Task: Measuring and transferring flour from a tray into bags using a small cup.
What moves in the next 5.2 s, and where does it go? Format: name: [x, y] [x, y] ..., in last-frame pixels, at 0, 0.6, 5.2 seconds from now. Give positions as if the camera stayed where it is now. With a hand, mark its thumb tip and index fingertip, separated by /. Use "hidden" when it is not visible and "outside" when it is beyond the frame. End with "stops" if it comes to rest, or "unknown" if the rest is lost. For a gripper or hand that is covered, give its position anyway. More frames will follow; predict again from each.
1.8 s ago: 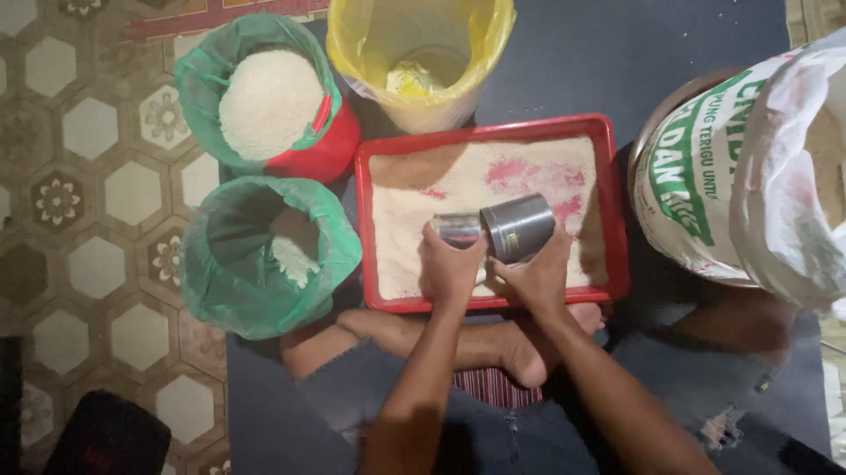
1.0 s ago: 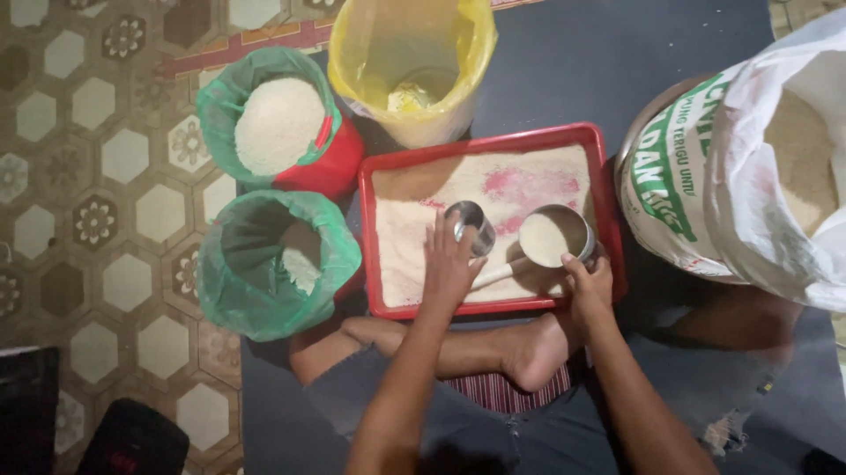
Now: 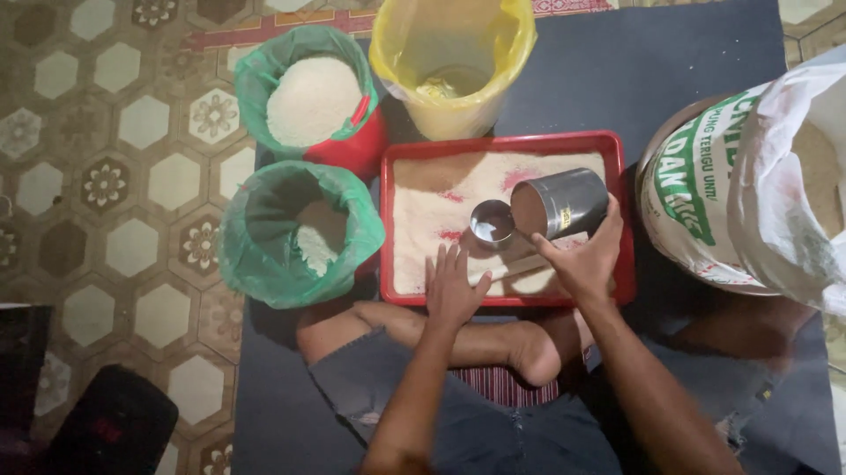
left hand: [490, 275]/[465, 251] [487, 275]/[463, 250] [456, 262]/[440, 241]

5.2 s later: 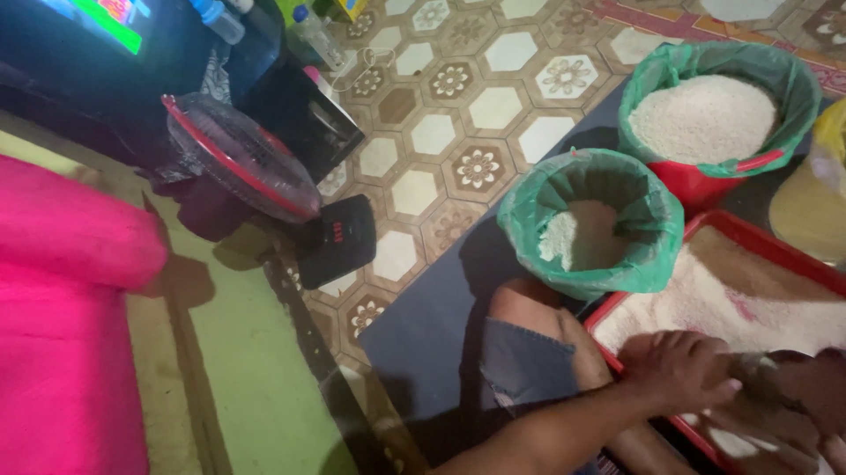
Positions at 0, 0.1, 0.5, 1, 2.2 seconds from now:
left hand: [727, 389]/[718, 351] [728, 390]/[714, 359] [742, 398]/[732, 356] [732, 402]/[726, 370] [728, 401]/[722, 371]

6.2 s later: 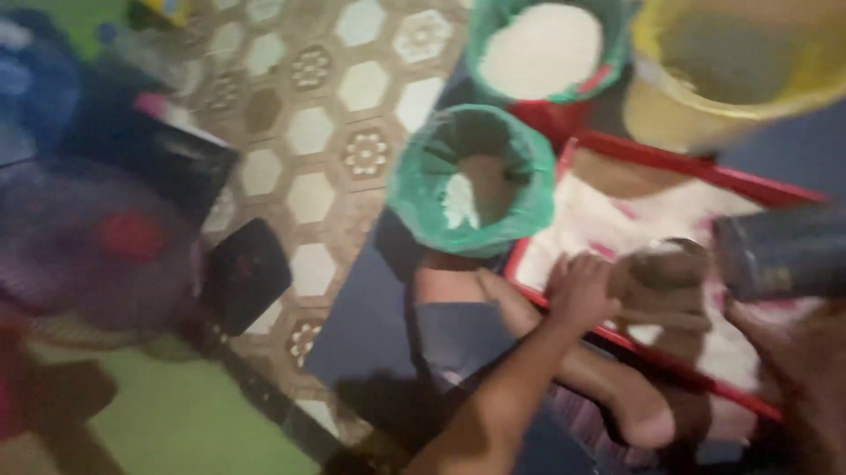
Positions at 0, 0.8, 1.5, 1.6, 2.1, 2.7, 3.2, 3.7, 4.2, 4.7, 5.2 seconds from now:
large dark gray can with yellow label: [783, 253] [821, 270] [832, 270] [834, 270] [840, 271] [833, 272] [831, 276] [831, 276] [822, 265] [839, 259] [795, 261]
left hand: [615, 303]/[605, 270] [613, 307]/[615, 281] [613, 315]/[622, 285] [611, 317]/[623, 284] [627, 320]/[626, 287] [634, 324]/[628, 288] [630, 327]/[621, 293] [656, 314]/[652, 284] [721, 347]/[661, 295] [570, 294]/[551, 277] [506, 299]/[500, 289]
right hand: [721, 296]/[755, 230] [757, 317]/outside [755, 321]/outside [757, 319]/outside [755, 317]/outside [751, 317]/outside [748, 326]/outside [756, 329]/outside [752, 324]/outside [753, 309]/outside [716, 311]/outside

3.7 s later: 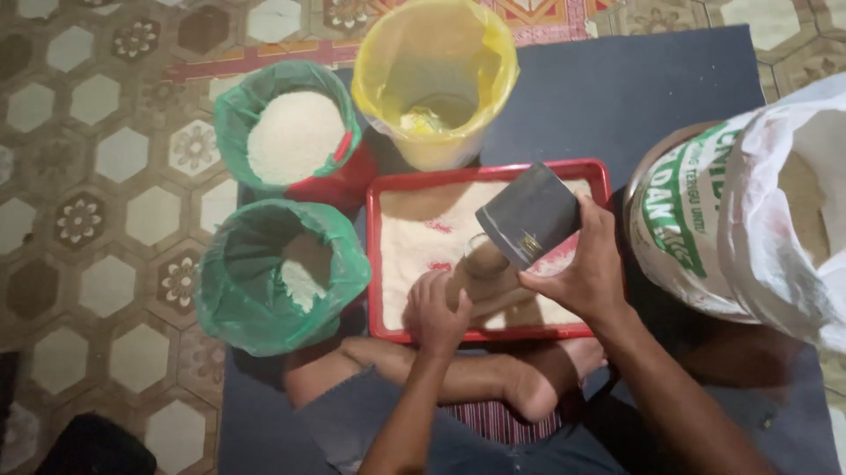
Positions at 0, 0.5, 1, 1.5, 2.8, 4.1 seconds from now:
large dark gray can with yellow label: [529, 215] [520, 211] [521, 204] [499, 219] [501, 227] [553, 278]
white leveling stick: [501, 302] [501, 302] [501, 302] [501, 302] [501, 302] [446, 303]
left hand: [466, 294]/[453, 272] [430, 337]/[369, 324] [376, 328]/[352, 323] [341, 358]/[331, 352] [456, 303]/[433, 255] [418, 316]/[420, 298]
right hand: [517, 273]/[579, 188] [513, 271]/[572, 186] [505, 261]/[569, 178] [484, 276]/[546, 189] [497, 283]/[547, 204] [532, 311]/[584, 255]

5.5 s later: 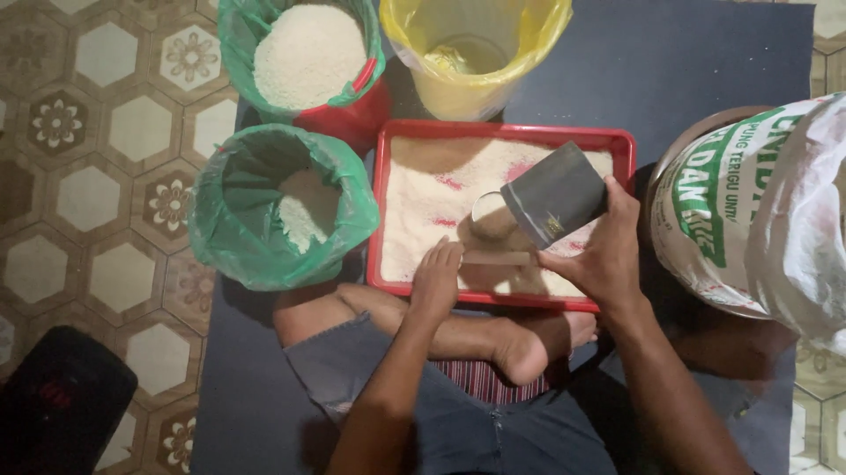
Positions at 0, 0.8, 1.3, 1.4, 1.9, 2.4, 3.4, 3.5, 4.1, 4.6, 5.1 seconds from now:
small shiny metal cup: [493, 216] [493, 216] [493, 216] [493, 216] [493, 216] [493, 216] [496, 202] [496, 202] [470, 194] [469, 206] [465, 209]
large dark gray can with yellow label: [555, 194] [598, 182] [594, 220] [592, 225] [589, 232] [595, 230] [589, 221] stops
white leveling stick: [492, 259] [495, 256] [509, 232] [505, 227] [472, 186] [502, 223] [486, 248] stops
left hand: [455, 264]/[462, 246] [462, 271]/[469, 248] [488, 254]/[485, 234] [487, 249]/[482, 229] [463, 216]/[456, 201] [491, 250]/[485, 229] [530, 229]/[490, 180] [530, 226]/[488, 179] [506, 217]/[462, 171] [483, 239]/[456, 189] [496, 235]/[451, 193]
right hand: [531, 254]/[612, 173] [557, 237]/[656, 176] [561, 258]/[647, 215] [560, 261]/[640, 222] [559, 263]/[635, 231] [564, 258]/[645, 227] [557, 254]/[635, 221] [556, 254]/[638, 220] [553, 258]/[630, 221] stops

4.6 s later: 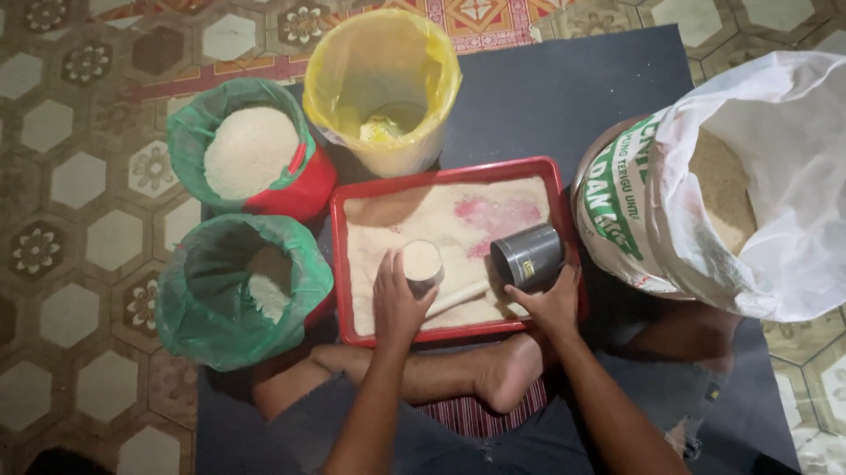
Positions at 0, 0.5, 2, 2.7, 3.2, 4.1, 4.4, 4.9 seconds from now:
small shiny metal cup: [422, 264] [419, 267] [250, 265] stops
left hand: [436, 291]/[400, 252] [446, 286]/[400, 256] [226, 255]/[227, 255] [219, 256]/[224, 255] [213, 253]/[227, 256] [208, 252]/[218, 251] [204, 255]/[215, 251] [204, 258]/[221, 254]

